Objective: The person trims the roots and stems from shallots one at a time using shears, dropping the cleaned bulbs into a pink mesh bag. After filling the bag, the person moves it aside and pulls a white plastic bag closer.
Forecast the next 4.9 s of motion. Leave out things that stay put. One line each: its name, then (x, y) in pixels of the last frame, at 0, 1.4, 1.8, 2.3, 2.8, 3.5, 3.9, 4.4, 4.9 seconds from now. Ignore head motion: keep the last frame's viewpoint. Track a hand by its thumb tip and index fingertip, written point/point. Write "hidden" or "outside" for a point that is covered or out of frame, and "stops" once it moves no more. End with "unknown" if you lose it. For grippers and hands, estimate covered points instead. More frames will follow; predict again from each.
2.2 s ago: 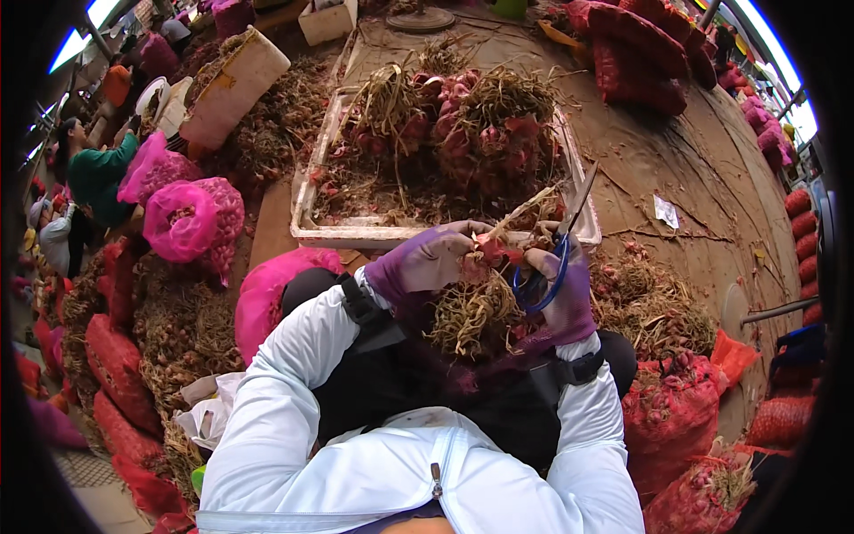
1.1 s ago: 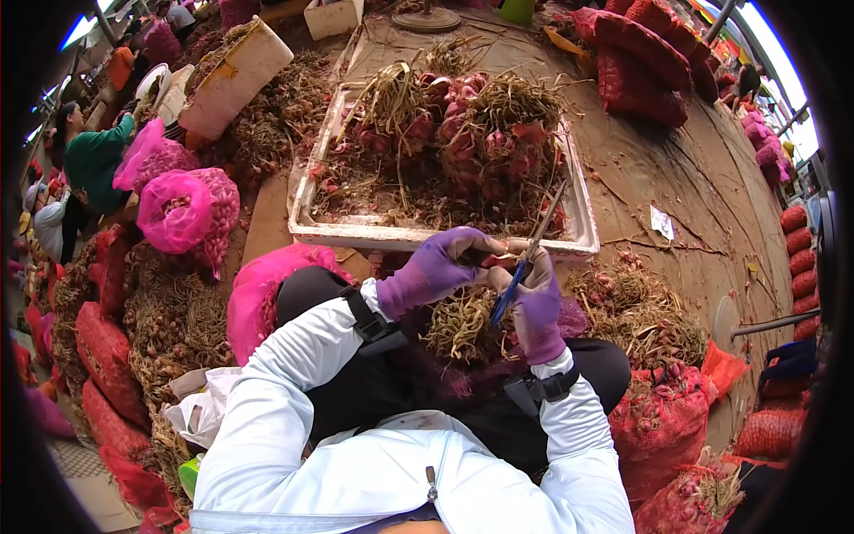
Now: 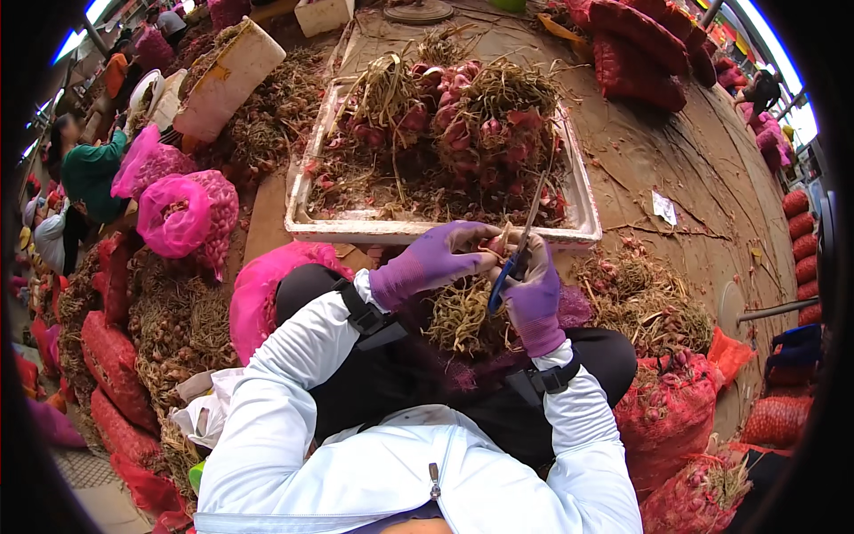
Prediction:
blue-handled shears: (516, 250) (517, 255) (546, 254) (540, 255) (551, 248) (520, 333) (505, 338) (502, 334) (516, 331)
small shallot cluster: (496, 248) (490, 255) (498, 260) (484, 263) (492, 264) (484, 253) (475, 262) (483, 280) (484, 282)
left hand: (489, 261)/(497, 232) (492, 252)/(496, 249) (466, 224)/(477, 215) (484, 247)/(491, 246) (488, 234)/(493, 227) (485, 269)/(481, 259) (478, 279)/(475, 269) (481, 301)/(473, 291) (474, 297)/(467, 298)
right hand: (491, 266)/(511, 234) (490, 267)/(511, 243) (519, 266)/(529, 237) (512, 265)/(526, 240) (525, 263)/(532, 230) (499, 353)/(515, 322) (486, 357)/(499, 328) (479, 348)/(503, 319) (495, 337)/(505, 336)

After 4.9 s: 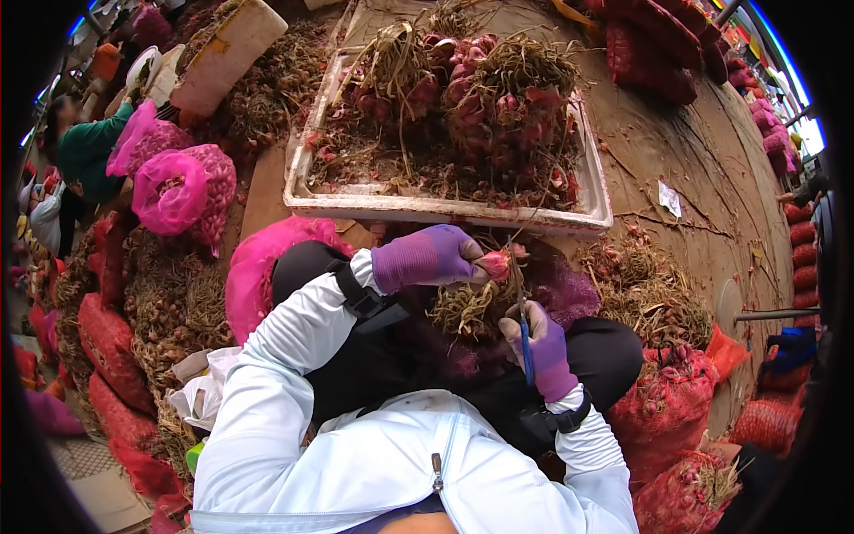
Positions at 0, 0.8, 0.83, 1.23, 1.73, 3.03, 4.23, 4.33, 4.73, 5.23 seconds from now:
blue-handled shears: (523, 316) (542, 230) (542, 231) (537, 233) (558, 241) (562, 240) (541, 234) (542, 236) (502, 264) (500, 260)
small shallot cluster: (494, 264) (511, 234) (511, 236) (510, 237) (511, 241) (517, 239) (509, 237) (508, 234) (472, 175) (476, 183)
left hand: (483, 279)/(475, 280) (502, 233)/(511, 231) (498, 231)/(508, 230) (509, 239)/(510, 228) (507, 258)/(515, 232) (513, 249)/(523, 223) (506, 257)/(513, 225) (506, 247)/(515, 223) (473, 190)/(479, 162) (477, 204)/(485, 181)
right hand: (502, 321)/(512, 321) (512, 243)/(528, 216) (512, 243)/(527, 217) (505, 250)/(526, 216) (525, 240)/(545, 221) (536, 246)/(548, 222) (516, 241)/(526, 225) (517, 240)/(526, 225) (486, 282)/(485, 264) (501, 264)/(478, 268)

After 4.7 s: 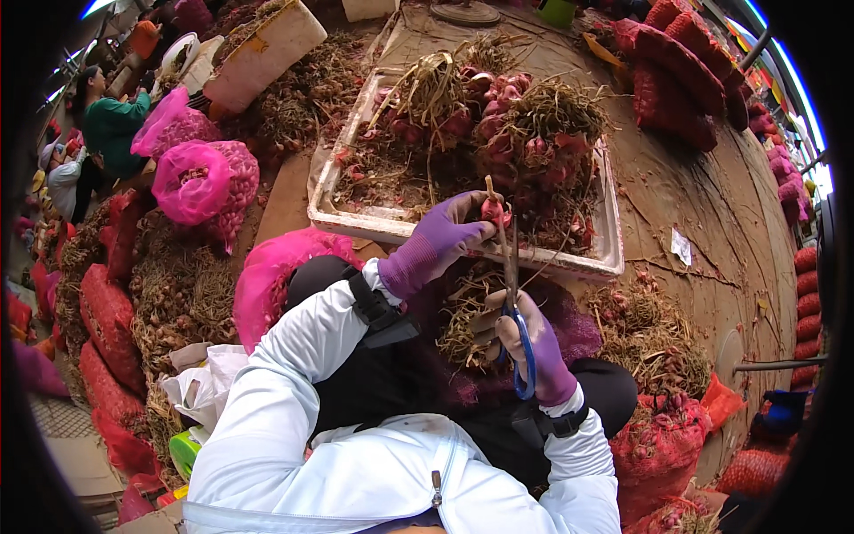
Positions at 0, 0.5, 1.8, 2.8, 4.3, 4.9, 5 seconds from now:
blue-handled shears: (512, 300) (511, 296) (551, 285) (550, 286) (536, 292) (563, 287) (545, 294)
small shallot cluster: (494, 211) (496, 219) (515, 277) (513, 287) stops
left hand: (493, 226)/(501, 199) (495, 240)/(505, 218) (515, 267)/(519, 278) (513, 274)/(515, 280) (515, 291)/(523, 288) (516, 302)/(526, 289) (513, 299)/(520, 292)
right hand: (496, 316)/(496, 299) (512, 300)/(489, 301) (532, 287)/(546, 261) (524, 296)/(529, 276) (523, 298)/(533, 276) (535, 295)/(548, 272) (528, 299)/(541, 273)

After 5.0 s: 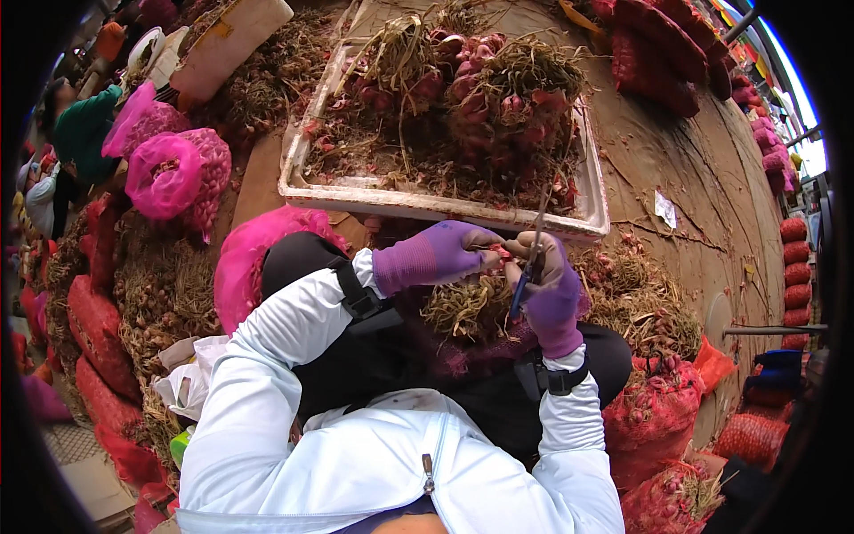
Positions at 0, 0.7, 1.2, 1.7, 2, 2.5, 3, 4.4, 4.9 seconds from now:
blue-handled shears: (530, 256) (548, 252) (551, 245) (546, 261) (570, 243) (541, 247) (547, 250) (507, 268) (539, 257)
left hand: (497, 263)/(504, 256) (498, 264)/(518, 231) (494, 241)/(502, 229) (495, 247)/(500, 233) (496, 244)/(500, 243) (501, 248)/(513, 228) (506, 255)/(515, 219) (484, 277)/(514, 224) (501, 272)/(520, 242)
right hand: (513, 262)/(525, 235) (530, 267)/(528, 253) (519, 248)/(537, 227) (512, 259)/(544, 228) (542, 247)/(557, 224) (516, 252)/(527, 232) (522, 251)/(537, 232) (495, 273)/(503, 241) (510, 265)/(525, 232)

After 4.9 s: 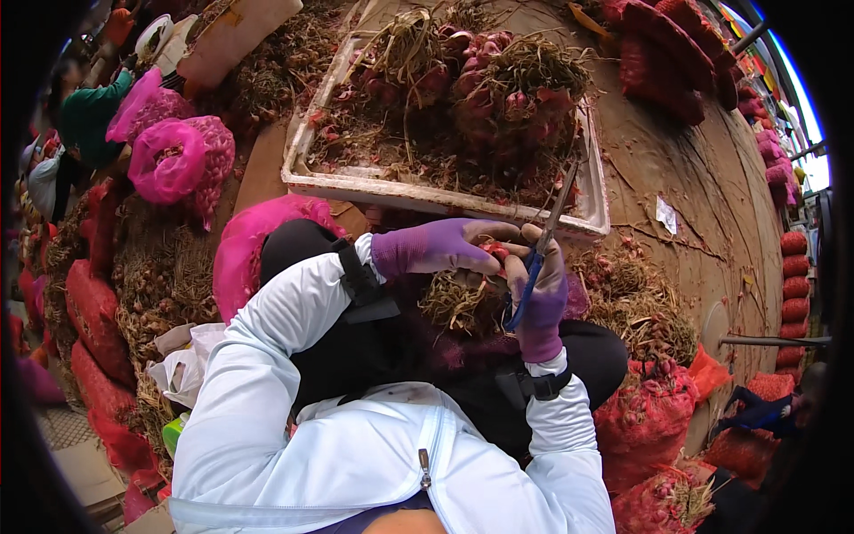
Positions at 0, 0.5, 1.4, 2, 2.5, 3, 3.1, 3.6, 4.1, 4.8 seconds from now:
blue-handled shears: (539, 254) (542, 250) (539, 259) (507, 262) (504, 263) (537, 250) (546, 250) (546, 251) (541, 248) (532, 246)
small shallot cluster: (495, 251) (501, 245) (498, 245) (476, 200) (484, 217) (499, 251) (501, 249) (507, 247) (494, 255) (513, 248)
left hand: (501, 267)/(521, 239) (502, 256)/(524, 247) (502, 262)/(515, 248) (483, 217)/(483, 194) (485, 233)/(479, 213) (490, 264)/(514, 225) (495, 267)/(513, 227) (502, 258)/(506, 246) (498, 244)/(497, 238) (506, 253)/(517, 239)
right hand: (510, 261)/(527, 229) (513, 258)/(528, 226) (517, 257)/(534, 235) (474, 287)/(515, 242) (488, 271)/(509, 254) (505, 252)/(524, 233) (516, 247)/(531, 230) (524, 248)/(533, 232) (516, 253)/(526, 236) (512, 259)/(528, 233)

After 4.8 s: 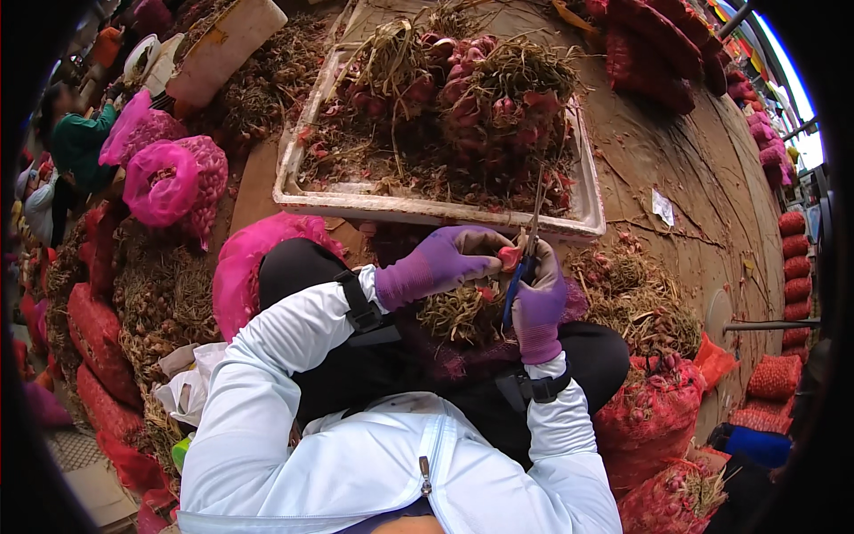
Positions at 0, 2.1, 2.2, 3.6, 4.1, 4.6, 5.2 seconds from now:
blue-handled shears: (527, 252) (509, 266) (510, 266) (494, 211) (524, 226) (529, 213) (532, 225)
small shallot cluster: (508, 256) (486, 212) (489, 215) hidden hidden hidden hidden
pink mesh bag: (246, 256) (246, 256) (246, 256) (246, 256) (246, 256) (245, 304) (248, 302)
left hand: (501, 262)/(512, 246) (482, 231)/(473, 157) (485, 234)/(478, 160) (269, 186)/(278, 167) (279, 268)/(265, 251) (321, 308)/(309, 297) (253, 280)/(209, 284)
right hand: (508, 267)/(523, 239) (482, 278)/(495, 256) (485, 277)/(496, 258) (477, 226)/(486, 189) (516, 206)/(511, 190) (506, 208)/(511, 191) (499, 227)/(505, 199)

